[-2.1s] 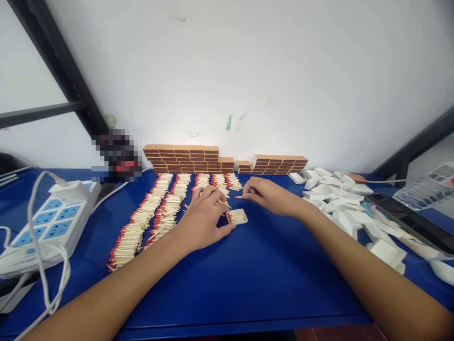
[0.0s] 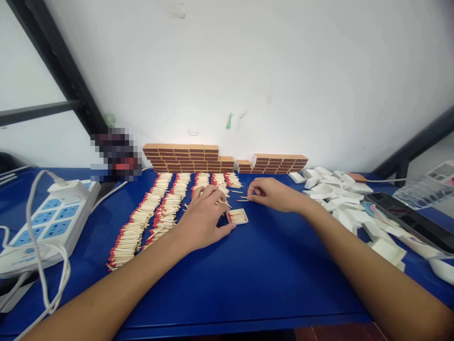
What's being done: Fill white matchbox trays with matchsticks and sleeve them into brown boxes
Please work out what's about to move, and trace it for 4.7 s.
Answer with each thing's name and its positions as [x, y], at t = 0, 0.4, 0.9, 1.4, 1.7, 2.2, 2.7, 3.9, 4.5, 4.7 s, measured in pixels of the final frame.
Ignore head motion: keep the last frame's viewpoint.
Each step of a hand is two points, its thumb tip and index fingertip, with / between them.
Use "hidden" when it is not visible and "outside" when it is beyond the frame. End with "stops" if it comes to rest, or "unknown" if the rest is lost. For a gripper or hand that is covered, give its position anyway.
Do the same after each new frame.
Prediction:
red-tipped matchstick: [244, 196] [246, 205] [246, 207] [248, 211] [242, 212] [242, 219] hidden hidden hidden hidden
red-tipped matchstick: hidden hidden hidden hidden hidden hidden hidden [235, 188] [240, 194] [235, 211]
right hand: [250, 197]/[252, 200] [248, 204]/[252, 204] [252, 205]/[255, 207] [253, 206]/[253, 207] [248, 208]/[250, 210] [241, 202]/[244, 203] [239, 193]/[240, 195] [239, 188]/[240, 190] [244, 194]/[246, 197] [241, 207]/[244, 213]

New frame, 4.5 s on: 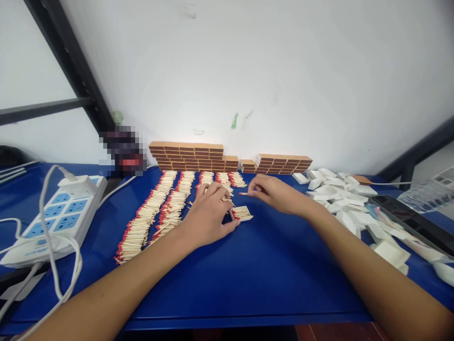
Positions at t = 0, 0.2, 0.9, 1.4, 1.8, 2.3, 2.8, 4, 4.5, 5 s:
white matchbox tray: [242, 214] [241, 215] [240, 215] [242, 218] [245, 221] [243, 214] [238, 203] [239, 199] [240, 204] [244, 204]
brown matchbox sleeve: [231, 158] [231, 158] [231, 158] [231, 158] [230, 156] [246, 162] [262, 208] [260, 198] [259, 202] [259, 196]
red-tipped matchstick: [244, 193] [239, 209] hidden hidden hidden hidden hidden hidden hidden hidden
left hand: [239, 220]/[233, 214] [240, 221]/[233, 214] [238, 222]/[231, 215] [241, 224]/[234, 216] [242, 231]/[235, 219] [239, 223]/[233, 213] [235, 210]/[228, 203] [233, 209]/[232, 196] [236, 214]/[238, 200] [246, 219]/[243, 194]
right hand: [248, 193]/[250, 196] [245, 206]/[248, 211] [247, 215]/[249, 218] [263, 172]/[266, 174] [234, 166]/[234, 157] [254, 169]/[254, 168] [263, 217]/[260, 205] [257, 210]/[249, 194] [259, 213]/[247, 195] [258, 188]/[242, 178]

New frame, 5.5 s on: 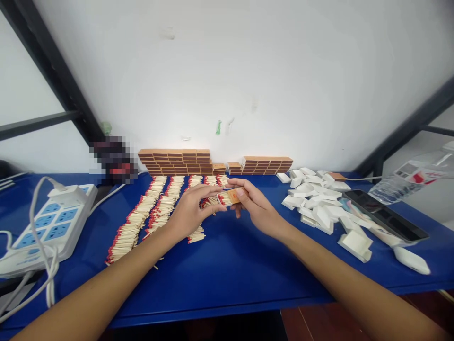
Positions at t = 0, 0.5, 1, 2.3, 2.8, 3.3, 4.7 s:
brown matchbox sleeve: [236, 196] [235, 194] [230, 196] [227, 198] [231, 162] stops
left hand: [229, 210]/[226, 192] [230, 207]/[226, 191] [226, 192]/[226, 197] [221, 189]/[230, 196] [223, 193]/[225, 200] [225, 198]/[226, 203] [225, 198]/[225, 203]
right hand: [236, 188]/[227, 183] [237, 186]/[228, 185] [231, 193]/[223, 189] [223, 208]/[212, 191] [230, 166]/[231, 158] [240, 164]/[240, 161] [230, 171]/[229, 172]

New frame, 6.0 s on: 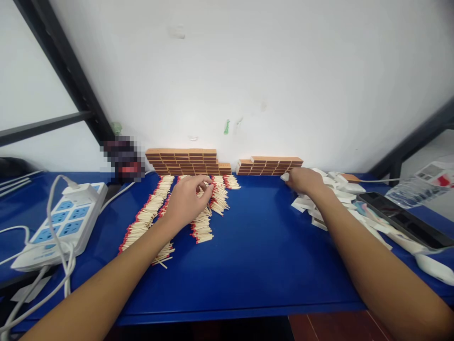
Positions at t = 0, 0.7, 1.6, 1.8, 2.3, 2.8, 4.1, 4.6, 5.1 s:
white matchbox tray: [286, 177] [217, 192] [212, 194] [214, 196] [216, 196] [219, 202] [212, 191] [220, 202] [217, 195]
left hand: [211, 186]/[212, 185] [217, 198]/[211, 193] [213, 201]/[203, 196] [214, 203]/[204, 199] [214, 204]/[208, 196] [218, 210]/[214, 200] [215, 197]/[203, 194] [222, 207]/[216, 200] [219, 203]/[211, 194]
right hand: [288, 181]/[291, 180] [226, 202]/[229, 205] [238, 202]/[241, 205] [240, 201]/[243, 205] [235, 206]/[239, 209] [237, 200]/[241, 202] [221, 217]/[222, 218] [231, 197]/[232, 199] [238, 189]/[239, 189]

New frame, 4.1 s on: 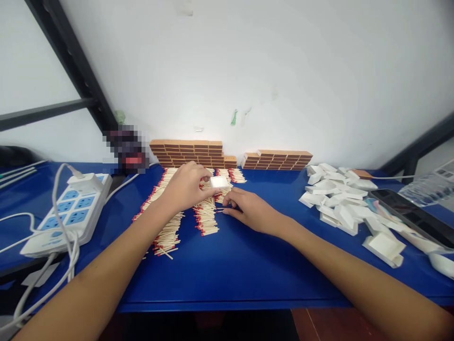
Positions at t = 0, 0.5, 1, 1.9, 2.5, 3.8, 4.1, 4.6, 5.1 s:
white matchbox tray: [220, 182] [226, 194] [223, 187] [220, 178] [225, 187] [226, 183] [228, 190] [225, 185] [224, 185]
left hand: [220, 190]/[208, 186] [227, 200]/[221, 193] [224, 195]/[216, 186] [221, 188]/[213, 180] [223, 195]/[218, 183] [228, 190]/[218, 186] [230, 196]/[221, 189] [229, 192]/[218, 185] [227, 192]/[218, 184]
right hand: [225, 210]/[226, 211] [236, 190]/[237, 192] [242, 182]/[243, 183] [248, 192]/[251, 190] [248, 179]/[249, 182] [246, 185]/[247, 188] [241, 185]/[242, 187] stops

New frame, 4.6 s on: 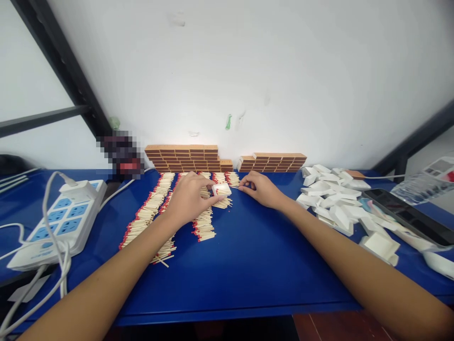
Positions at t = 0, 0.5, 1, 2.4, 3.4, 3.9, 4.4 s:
right hand: [241, 187]/[242, 188] [240, 186]/[241, 189] [232, 189]/[233, 191] [233, 186]/[234, 189] [240, 185]/[241, 188] [236, 183]/[236, 185] [240, 186]/[240, 189]

